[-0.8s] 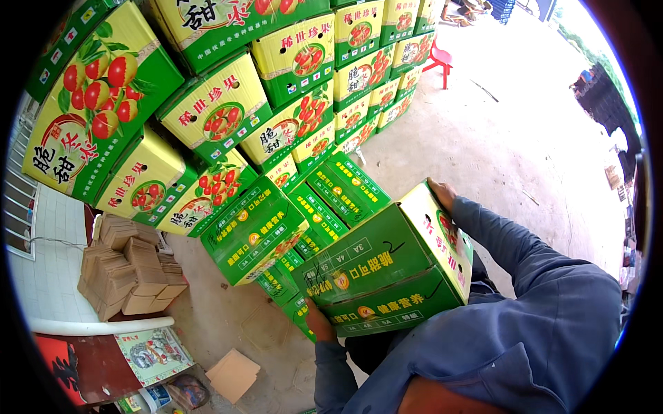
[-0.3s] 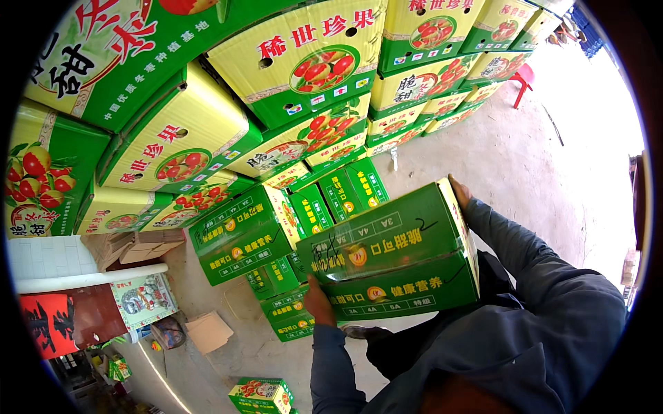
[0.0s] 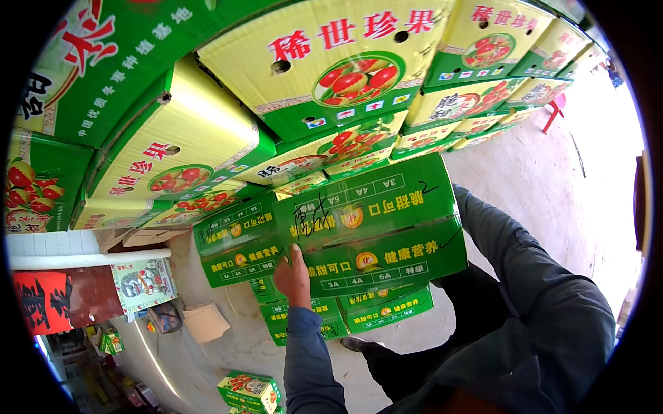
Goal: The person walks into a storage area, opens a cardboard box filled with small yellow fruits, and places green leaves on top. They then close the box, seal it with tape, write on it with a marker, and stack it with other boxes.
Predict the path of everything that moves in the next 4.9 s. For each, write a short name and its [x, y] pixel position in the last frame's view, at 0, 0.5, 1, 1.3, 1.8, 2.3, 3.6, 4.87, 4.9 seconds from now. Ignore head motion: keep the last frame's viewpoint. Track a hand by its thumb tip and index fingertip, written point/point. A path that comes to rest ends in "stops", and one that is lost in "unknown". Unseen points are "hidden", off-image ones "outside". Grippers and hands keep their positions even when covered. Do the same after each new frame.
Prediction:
green and yellow fruit box: [371, 228] [351, 207] [356, 211] stops
green and yellow fruit box: [250, 392] [250, 392] [250, 392] [250, 392] [250, 392] [250, 392] [265, 395] [305, 364] [308, 362]
left hand: [296, 246]/[290, 257] [315, 236]/[302, 224] [365, 406]/[371, 399] outside outside outside [295, 413]/[293, 405] [283, 389]/[289, 382] [287, 388]/[293, 380]
right hand: [429, 162]/[418, 173] [420, 150]/[414, 159] [439, 238]/[443, 234] [324, 326]/[325, 320] [287, 335]/[293, 329] [216, 385]/[218, 380] [230, 395]/[232, 387] [272, 315]/[275, 304] [276, 310]/[280, 299]

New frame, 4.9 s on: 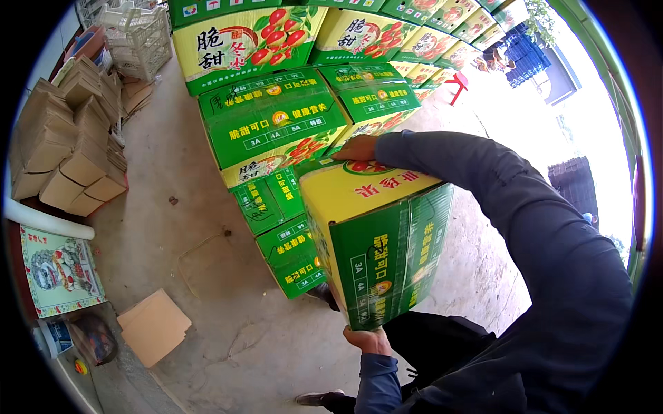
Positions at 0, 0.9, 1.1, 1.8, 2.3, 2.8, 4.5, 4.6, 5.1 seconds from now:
green and yellow fruit box: [377, 238] [353, 194] [379, 185] stops
green and yellow fruit box: outside outside outside outside outside outside [298, 241] [300, 239] [312, 229]
left hand: [348, 320]/[352, 303] [357, 258]/[367, 256] [326, 316]/[339, 304] outside outside outside [291, 206]/[277, 178] [296, 221]/[289, 194] [290, 229]/[284, 203]
right hand: [340, 163]/[333, 160] [365, 168]/[365, 154] [366, 165]/[369, 156] outside outside outside [334, 285]/[316, 287] [327, 284]/[309, 287] [348, 290]/[336, 297]

